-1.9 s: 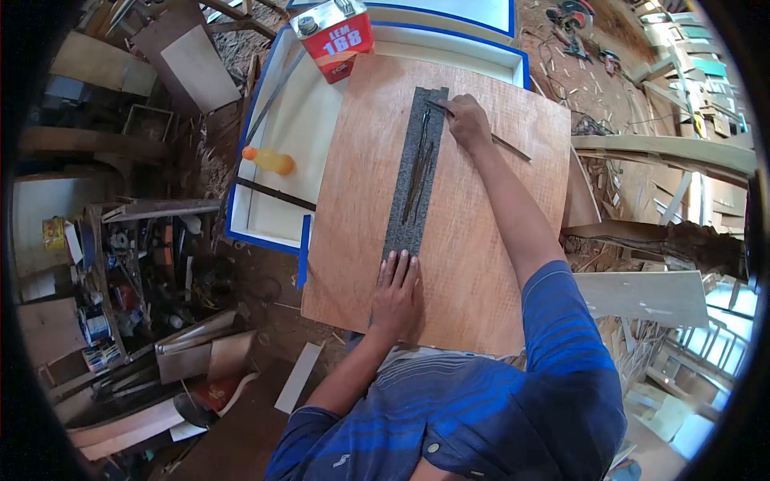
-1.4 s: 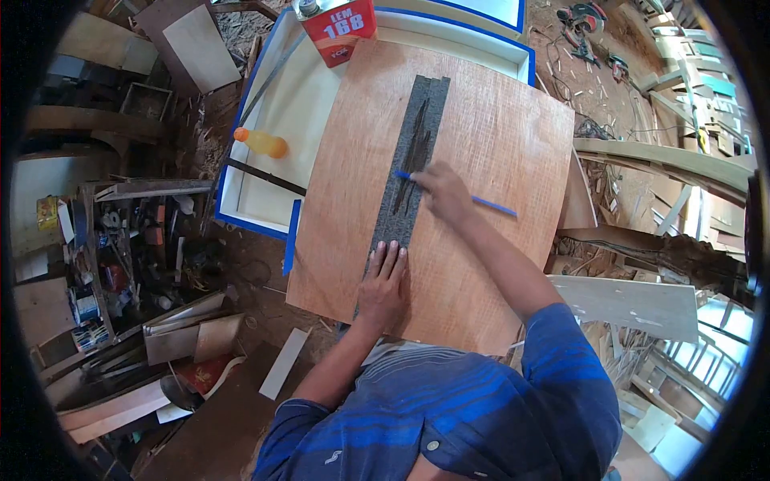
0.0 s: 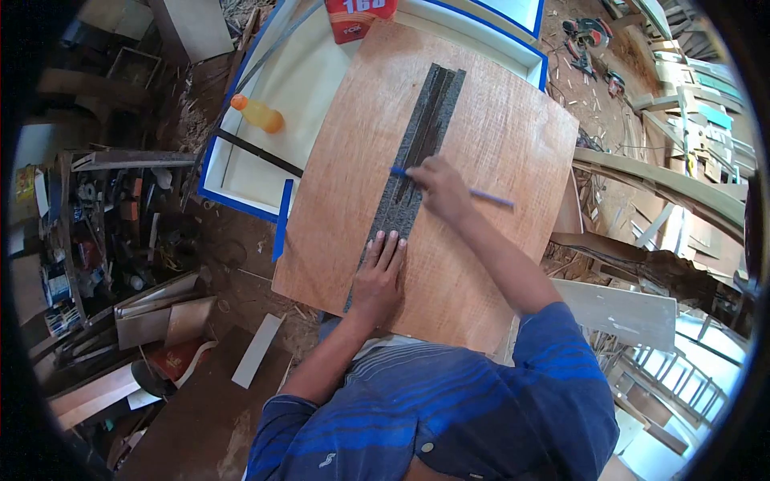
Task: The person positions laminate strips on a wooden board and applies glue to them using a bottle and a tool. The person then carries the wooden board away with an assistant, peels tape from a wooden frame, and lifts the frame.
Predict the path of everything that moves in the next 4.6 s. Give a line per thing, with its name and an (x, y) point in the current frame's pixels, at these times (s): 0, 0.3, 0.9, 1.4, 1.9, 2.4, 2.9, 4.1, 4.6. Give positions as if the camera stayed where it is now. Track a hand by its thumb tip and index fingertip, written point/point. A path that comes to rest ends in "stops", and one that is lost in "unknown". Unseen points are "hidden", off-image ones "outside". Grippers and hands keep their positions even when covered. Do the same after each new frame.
short blue and dark spreader strip: (454, 188) (458, 184) (458, 155) (484, 121) (440, 228) (480, 117) (475, 107) (430, 232) (430, 235)
left hand: (400, 267)/(402, 242) (400, 268)/(402, 242) (400, 267)/(400, 243) (399, 266)/(400, 243) (399, 268)/(400, 242) (399, 267)/(399, 242) (400, 265)/(399, 243) (397, 269)/(398, 245) (375, 310)/(378, 292)
right hand: (425, 187)/(412, 174) (429, 167)/(420, 158) (448, 107)/(447, 101) (459, 103)/(448, 94) (413, 221)/(400, 208) (453, 88)/(446, 78) (450, 83)/(440, 76) (397, 234)/(389, 219) (401, 230)/(389, 220)

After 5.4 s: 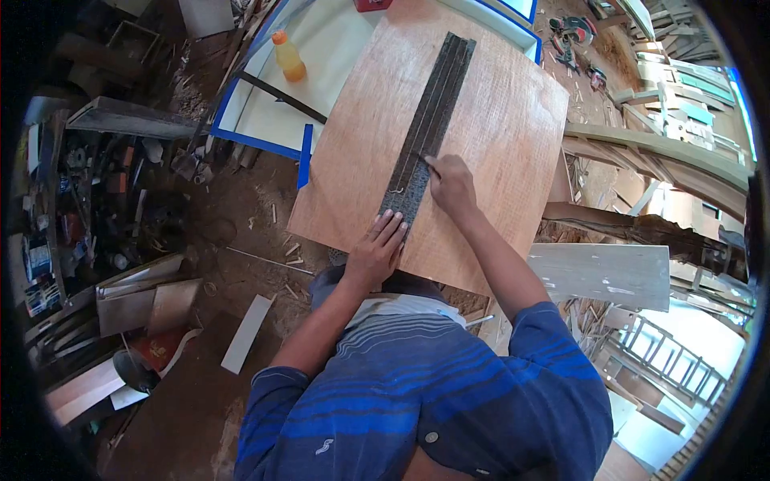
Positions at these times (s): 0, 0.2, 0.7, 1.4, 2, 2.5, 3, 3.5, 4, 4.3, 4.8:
short blue and dark spreader strip: (457, 192) (460, 182) (466, 191) (453, 222) (463, 258) (460, 280) (471, 234) (433, 214) (445, 222) (432, 217) (406, 212)
glue bottle with orange cap: (290, 58) (290, 58) (290, 58) (290, 58) (290, 58) (278, 33) (385, 118) (326, 86) (300, 59) (300, 40) (274, 46)
left hand: (400, 246)/(404, 226) (400, 246)/(404, 226) (401, 246)/(405, 226) (405, 245)/(407, 226) (290, 92)/(270, 78) (267, 22)/(273, 27) (357, 130)/(357, 97) (188, 28)/outside (151, 33)/outside (125, 21)/outside (118, 33)/outside
right hand: (434, 169)/(429, 160) (431, 171)/(426, 157) (440, 170)/(436, 160) (425, 218)/(414, 208) (481, 220)/(482, 211) (487, 248)/(481, 244) (487, 192)/(482, 181) (423, 175)/(413, 160) (451, 156)/(444, 134) (442, 143)/(432, 124) (422, 131)/(411, 113)

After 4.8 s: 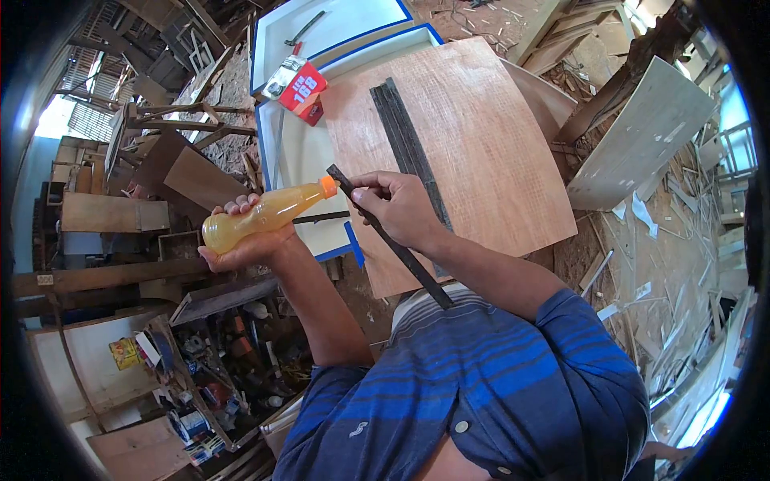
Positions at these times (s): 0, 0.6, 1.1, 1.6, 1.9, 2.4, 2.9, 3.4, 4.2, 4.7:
short blue and dark spreader strip: (390, 237) (376, 244) (454, 194) (478, 235) (481, 235) (483, 215) (477, 207) (490, 242) (463, 208) (476, 251)
glue bottle with orange cap: (265, 215) (265, 214) (330, 193) (362, 189) (358, 189) stops
left hand: (196, 252)/(218, 209) (205, 252)/(223, 210) (288, 193)/(304, 183) (352, 187)/(370, 182) (356, 192)/(374, 198) (447, 277)/(437, 265) (456, 280)/(443, 276) (456, 272)/(445, 277) (456, 273)/(445, 278) (457, 283)/(444, 278)
right hand: (357, 193)/(350, 188) (346, 198)/(342, 191) (435, 153)/(428, 137) (454, 224)/(454, 215) (456, 223)/(455, 216) (451, 215)/(446, 213) (449, 214)/(443, 210) (471, 258)/(459, 253) (437, 210)/(426, 208) (454, 268)/(443, 264)

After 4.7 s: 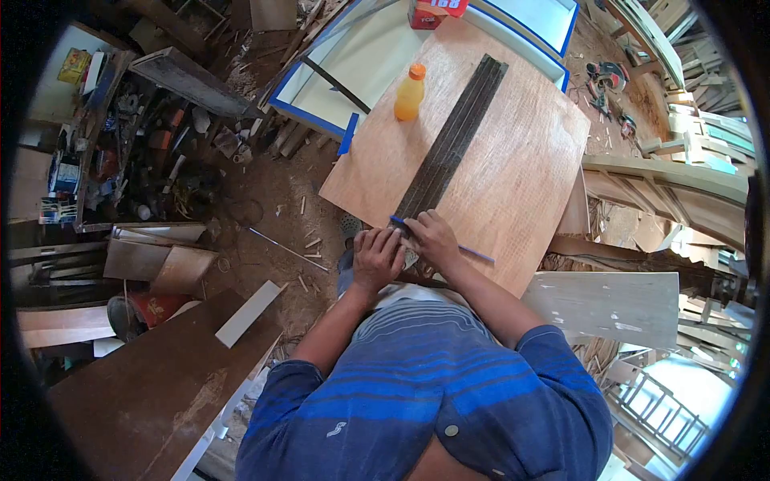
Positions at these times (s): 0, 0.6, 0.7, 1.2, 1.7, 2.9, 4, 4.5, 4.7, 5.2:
short blue and dark spreader strip: (443, 240) (450, 232) (446, 238) (448, 244) (448, 249) (504, 104) (524, 91) (517, 84) (516, 87) (505, 82)
left hand: (403, 249)/(396, 235) (398, 256)/(395, 237) (397, 255)/(394, 238) (392, 258)/(394, 239) stops
right hand: (412, 235)/(408, 223) (425, 222)/(420, 208) (422, 226)/(416, 213) (423, 232)/(418, 219) (422, 243)/(418, 230) (507, 71)/(508, 70) (505, 71)/(501, 67) (502, 63)/(497, 60) (499, 63)/(494, 60) (489, 53)/(488, 56)

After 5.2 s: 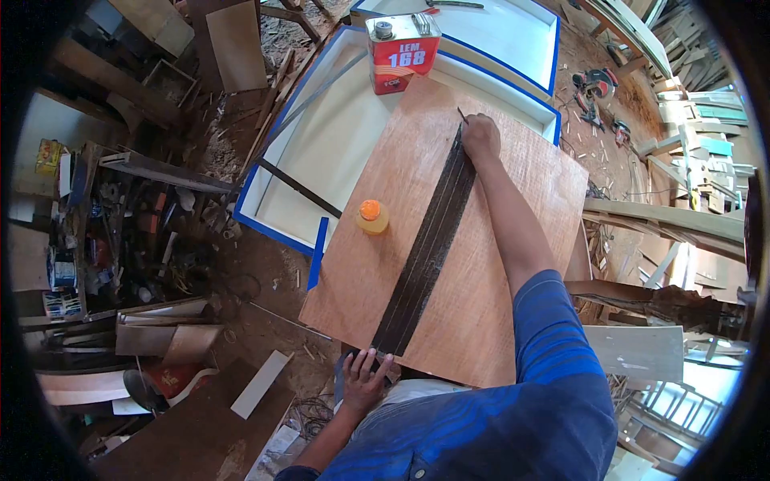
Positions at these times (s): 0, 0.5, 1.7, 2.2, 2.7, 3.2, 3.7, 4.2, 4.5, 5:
short blue and dark spreader strip: (487, 156) (500, 153) (464, 268) (483, 255) (460, 289) (428, 366) (436, 333) (431, 308) (393, 271) (365, 236)
glue bottle with orange cap: (372, 216) (372, 216) (372, 216) (372, 216) (372, 216) (372, 216) (372, 216) (373, 214) (336, 199) (316, 142)
left hand: (379, 375)/(390, 358) (382, 375)/(390, 358) (380, 378)/(390, 359) (381, 377)/(389, 360) (379, 380)/(388, 362) (380, 382)/(386, 363) (357, 359)/(353, 348) (374, 228)/(352, 194) (343, 211)/(328, 183) (319, 153)/(307, 136)
right hand: (466, 122)/(466, 124) (477, 130)/(470, 126) (437, 267)/(428, 257) (456, 248)/(447, 238) (428, 293)/(422, 286) (390, 359)/(385, 351) (432, 322)/(425, 313) (427, 335)/(425, 322) (366, 292)/(386, 277) (330, 267)/(351, 253)

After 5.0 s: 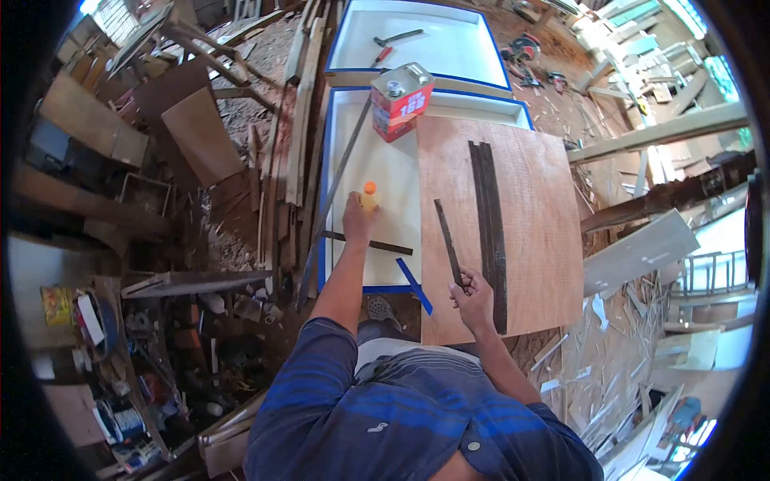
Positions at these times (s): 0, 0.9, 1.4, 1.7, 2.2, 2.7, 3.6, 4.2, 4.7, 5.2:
long dark laminate strip: (338, 178) (336, 190) (309, 181) (491, 225) (544, 255) (527, 252) (537, 250) stops
left hand: (379, 207)/(361, 198) (303, 252)/(308, 250) (311, 300)/(311, 282) (480, 322)/(480, 312) (532, 324)/(529, 319) (520, 323)/(511, 318) (444, 307)/(431, 305) (432, 246)/(423, 248) stops
right hand: (452, 285)/(458, 269) (460, 295)/(474, 282) (462, 297)/(472, 275) (546, 298)/(524, 267) (542, 278)/(529, 282) (529, 281)/(532, 273) (577, 289)/(587, 286) (581, 272)/(580, 285) stops

